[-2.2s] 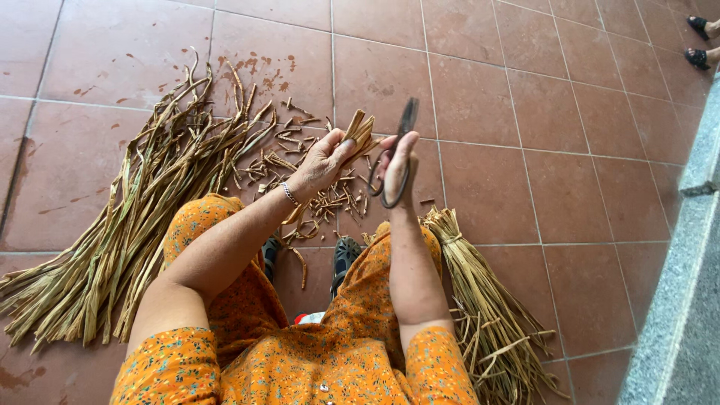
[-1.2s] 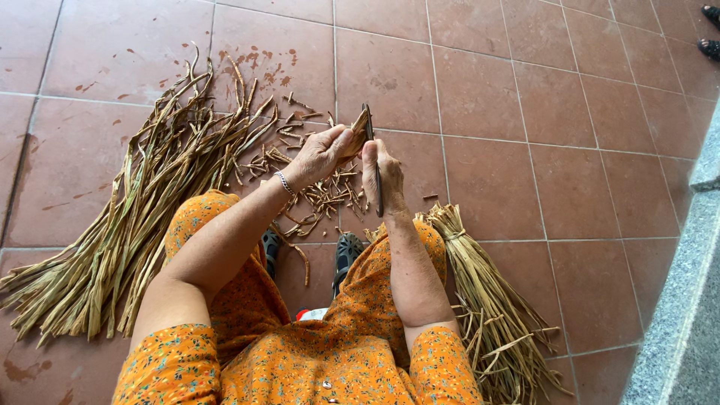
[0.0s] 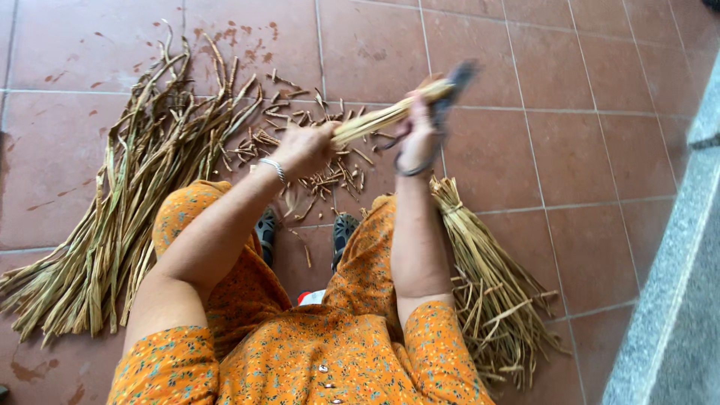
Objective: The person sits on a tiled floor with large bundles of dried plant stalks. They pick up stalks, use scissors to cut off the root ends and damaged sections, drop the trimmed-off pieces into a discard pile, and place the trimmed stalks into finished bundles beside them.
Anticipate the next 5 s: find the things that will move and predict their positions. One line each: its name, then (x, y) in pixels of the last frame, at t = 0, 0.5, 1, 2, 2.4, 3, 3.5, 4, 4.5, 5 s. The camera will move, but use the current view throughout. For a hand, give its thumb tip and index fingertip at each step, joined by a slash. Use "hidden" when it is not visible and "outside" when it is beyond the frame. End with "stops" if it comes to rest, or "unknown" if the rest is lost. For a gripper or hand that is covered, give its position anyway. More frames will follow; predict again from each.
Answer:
dark metal scissors: (439, 113) hidden hidden (428, 200) (386, 128) (321, 145) (328, 122) (353, 95) (388, 103) (418, 108)
bunch of dried stalks: (380, 117) (446, 215) (502, 297) hidden hidden hidden hidden hidden hidden hidden
bunch of dried stalks: hidden hidden hidden hidden hidden (191, 220) (167, 182) (317, 68) (360, 113) (353, 116)
left hand: (329, 152)/(339, 127) (304, 169)/(303, 137) (312, 172)/(309, 153) unknown

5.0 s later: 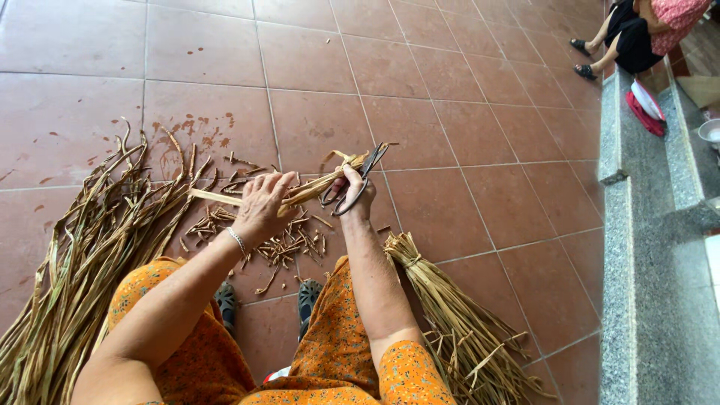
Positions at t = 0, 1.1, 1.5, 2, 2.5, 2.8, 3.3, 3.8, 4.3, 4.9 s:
dark metal scissors: (359, 180) (331, 214) (331, 210) (367, 181) (334, 188) (326, 187) (330, 185) (342, 182) (340, 181) (352, 179)
bunch of dried stalks: (306, 191) (254, 167) (259, 178) (301, 204) (287, 199) (291, 206) (293, 193) (299, 197) (309, 192) (320, 181)
left hand: (295, 209)/(292, 183) (223, 125)/(232, 123) (272, 152)/(268, 153) (312, 203)/(307, 201) (299, 168)/(301, 165) (300, 163)/(300, 161) (295, 156)/(302, 150) (313, 169)/(323, 164) (325, 188)/(325, 155) (323, 192)/(324, 176)
right hand: (349, 164)/(346, 164) (318, 206)/(311, 206) (319, 206)/(319, 209) (354, 169)/(355, 168) (318, 182)/(322, 179) (307, 180)/(310, 177) (312, 178)/(312, 174) (322, 171)/(325, 170) (323, 173)/(328, 169) (331, 168)/(333, 168)

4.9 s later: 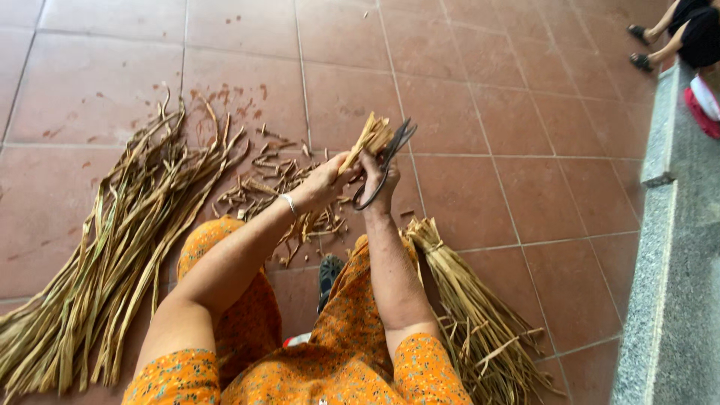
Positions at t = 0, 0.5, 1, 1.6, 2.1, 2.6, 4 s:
dark metal scissors: (385, 162) (378, 165) (385, 166) (385, 167) (335, 197) (329, 265) (351, 174)
bunch of dried stalks: (352, 161) (354, 158) (357, 165) (353, 164) (291, 174) (266, 176) (285, 158)
left hand: (353, 172)/(356, 156) (354, 179)/(345, 147) (353, 179)/(351, 172) (343, 174)/(338, 170) (275, 118)/(284, 130) (236, 99)/(250, 106) (310, 147)/(304, 147)
right hand: (365, 149)/(366, 149) (360, 155)/(368, 150) (366, 151)/(371, 153) (372, 148)/(374, 146) (309, 199)/(310, 189) (311, 267)/(311, 258) (355, 168)/(337, 165)

